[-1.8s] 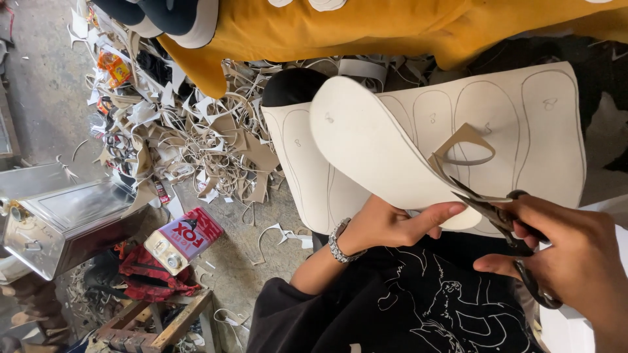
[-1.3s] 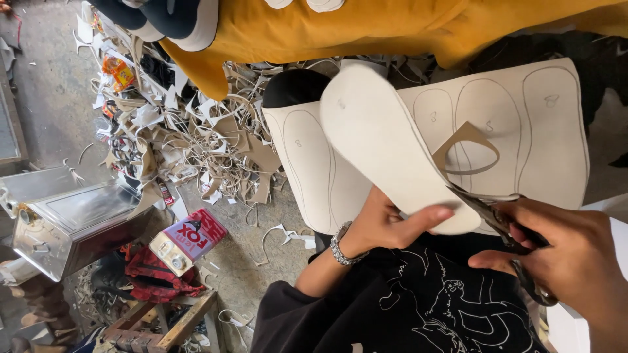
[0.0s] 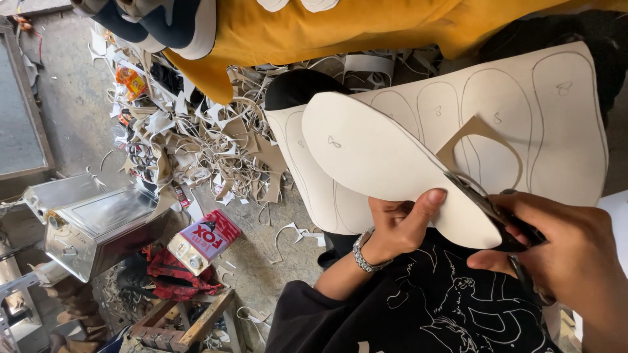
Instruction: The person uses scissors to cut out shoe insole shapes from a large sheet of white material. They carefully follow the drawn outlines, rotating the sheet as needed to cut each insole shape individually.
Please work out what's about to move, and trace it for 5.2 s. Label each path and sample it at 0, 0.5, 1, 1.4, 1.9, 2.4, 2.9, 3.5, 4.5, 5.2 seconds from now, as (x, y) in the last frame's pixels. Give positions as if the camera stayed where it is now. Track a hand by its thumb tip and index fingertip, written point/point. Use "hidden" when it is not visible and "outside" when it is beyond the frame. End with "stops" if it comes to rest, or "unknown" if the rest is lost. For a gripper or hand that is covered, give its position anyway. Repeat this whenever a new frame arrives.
black-handled scissors: (498, 218) (499, 220) (500, 218) (499, 217) (495, 213) (494, 214) (500, 213) (502, 209) (504, 203) (523, 191)
white cut-out insole: (394, 167) (402, 168) (407, 170) (409, 160) (410, 166) (415, 166) (420, 164) (428, 166) (437, 172) (439, 156)
tan offcut scrap: (475, 132) (477, 132) (477, 132) (478, 131) (480, 130) (479, 130) (477, 130) (477, 131) (467, 131) (491, 149)
left hand: (437, 190)/(436, 199) (444, 195)/(446, 189) (453, 199)/(455, 191) (422, 174)/(404, 210) (432, 174)/(405, 217) (439, 181)/(410, 219) (443, 184)/(411, 218) (448, 191)/(445, 195) (448, 191)/(432, 210) (445, 176)/(419, 201)
right hand: (464, 257)/(487, 215) (460, 260)/(487, 210) (464, 256)/(488, 215) (458, 249)/(489, 216) (457, 247)/(484, 212) (459, 256)/(486, 210) (459, 255)/(493, 205) (469, 260)/(497, 209) (464, 246)/(498, 208) (486, 217)/(506, 206)

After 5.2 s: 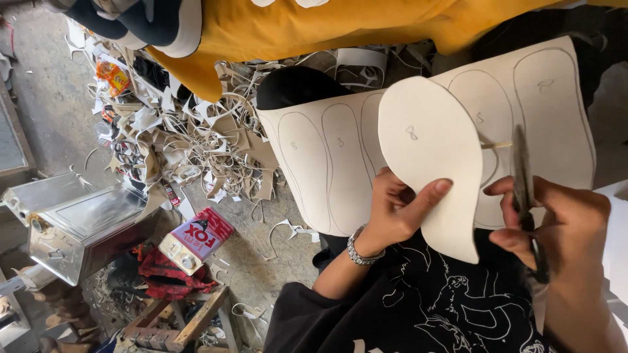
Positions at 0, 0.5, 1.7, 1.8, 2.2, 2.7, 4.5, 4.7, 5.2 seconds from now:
black-handled scissors: (523, 196) (488, 124) (578, 128) (575, 128) (558, 127) outside (594, 143) (625, 127) outside
white cut-out insole: (439, 162) (445, 44) outside outside outside outside hidden hidden hidden
large white sheet with insole outlines: (365, 162) (365, 162) (365, 162) (365, 162) (365, 162) (365, 162) (365, 162) (365, 162) (457, 152)
tan offcut scrap: (493, 149) (493, 149) (493, 149) (493, 149) (493, 149) (419, 160) hidden hidden hidden
left hand: (446, 184)/(419, 209) (472, 41)/(459, 24) outside outside outside (485, 187)/(505, 161) (288, 169)/(278, 162) (480, 227)/(485, 205) (497, 216)/(524, 208)
right hand: (486, 223)/(505, 210) (533, 131)/(450, 109) (624, 134)/(529, 125) (622, 134)/(527, 125) (604, 135)/(517, 124) outside outside/(627, 75) outside/(622, 86) outside

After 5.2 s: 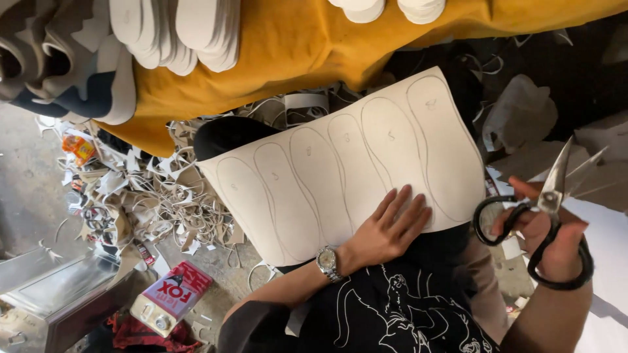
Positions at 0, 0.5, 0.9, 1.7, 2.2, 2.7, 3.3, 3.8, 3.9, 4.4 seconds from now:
black-handled scissors: (548, 206) (513, 265) (488, 254) (486, 246) (486, 241) (491, 242) (495, 237) (498, 233) (496, 232) (488, 229)
large white sheet with insole outlines: (348, 172) (368, 161) (367, 165) stops
left hand: (416, 222)/(430, 211) (461, 211)/(470, 200) (455, 209)/(466, 206) (460, 212)/(467, 212) (461, 215)/(467, 215) (460, 216)/(464, 216) (461, 216)/(464, 218) (460, 215)/(460, 220) (461, 215)/(461, 219) (466, 224)/(465, 223)
right hand: (577, 224)/(514, 181) (499, 279)/(493, 256) (474, 265)/(472, 252) (473, 257)/(471, 250) (469, 251)/(472, 244) (471, 248)/(475, 238) (474, 244)/(479, 235) (478, 242)/(483, 232) (477, 240)/(484, 236) (473, 236)/(484, 242)

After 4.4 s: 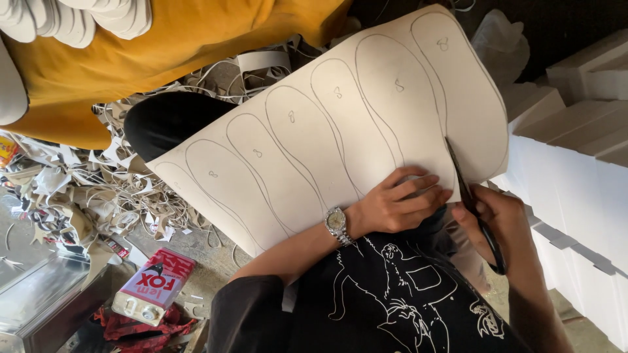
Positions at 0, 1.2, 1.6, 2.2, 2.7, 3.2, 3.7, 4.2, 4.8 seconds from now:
black-handled scissors: (468, 198) (466, 166) (463, 152) (464, 130) (468, 117) (466, 98) (454, 74) (441, 66) (454, 89)
large white sheet with insole outlines: (339, 142) (346, 148) (345, 146) (344, 146) (340, 150) (340, 148) (330, 146) (316, 141) (316, 147)
left hand: (446, 198)/(445, 198) (441, 207)/(448, 205) (440, 207)/(450, 203) (443, 203)/(449, 200) (445, 203)/(448, 201) (447, 204)/(449, 200) (445, 205)/(450, 199) (461, 210)/(454, 203) outside
right hand: (453, 209)/(464, 211) (447, 173)/(463, 183) (443, 159)/(466, 174) (441, 141)/(465, 146) (447, 127)/(467, 134) (442, 111)/(465, 120) (423, 87)/(449, 92) (409, 76)/(446, 81) (420, 95)/(463, 96)

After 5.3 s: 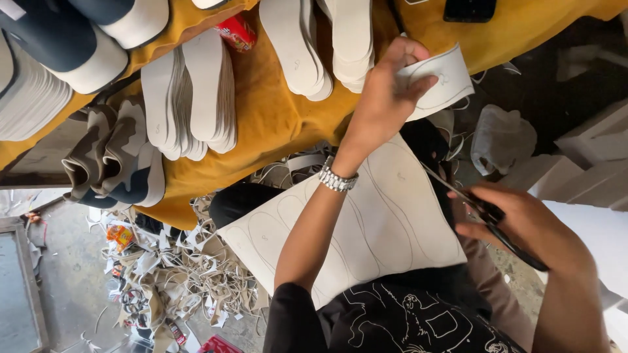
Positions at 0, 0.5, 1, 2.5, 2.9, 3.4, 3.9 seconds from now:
black-handled scissors: (481, 208) (420, 201) (347, 227) (355, 243) (352, 245) (362, 247) (378, 247)
white piece with one insole outline: (440, 83) (351, 199) (289, 240) (298, 232) (300, 239) (315, 248) (315, 254)
left hand: (429, 80)/(425, 63) (357, 192)/(342, 140) (291, 222)/(292, 210) (303, 223)/(294, 254) (304, 230)/(297, 255) (318, 243)/(316, 259) (316, 249)/(327, 251)
right hand: (457, 228)/(452, 198) (392, 209)/(404, 191) (333, 248)/(341, 227) (330, 261)/(358, 246) (328, 268)/(358, 251) (340, 276)/(363, 254) (359, 283)/(371, 252)

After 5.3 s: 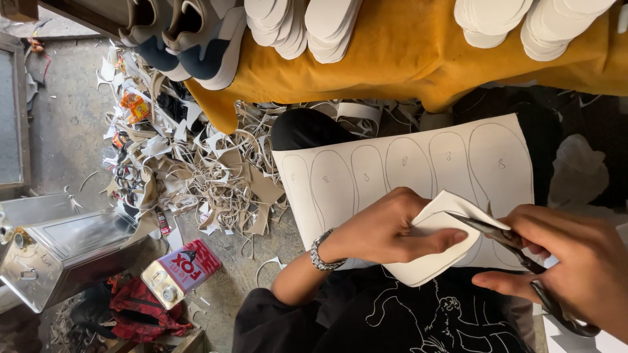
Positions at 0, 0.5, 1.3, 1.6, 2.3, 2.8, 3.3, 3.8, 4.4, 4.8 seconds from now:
black-handled scissors: (508, 238) (508, 236) (505, 233) (509, 237) (508, 236) (505, 235) (517, 240) (485, 236) (494, 226) (501, 223)
white piece with one insole outline: (437, 240) (421, 240) (429, 193) (416, 210) (399, 199) (393, 208) (363, 160) (371, 170) (391, 185) (396, 197)
left hand: (460, 240)/(406, 233) (451, 244)/(437, 246) (457, 226)/(463, 202) (479, 220)/(479, 243) (471, 225)/(472, 228) (460, 226)/(469, 219) (428, 170)/(427, 154) (436, 172)/(442, 180) (461, 202)/(461, 208) (462, 215)/(464, 216)
right hand: (473, 274)/(519, 252) (474, 272)/(512, 245) (458, 239)/(489, 234) (467, 260)/(490, 234) (468, 261)/(490, 235) (471, 266)/(489, 243) (528, 258)/(476, 225) (480, 260)/(461, 240) (488, 259)/(469, 228) (476, 258)/(481, 230)

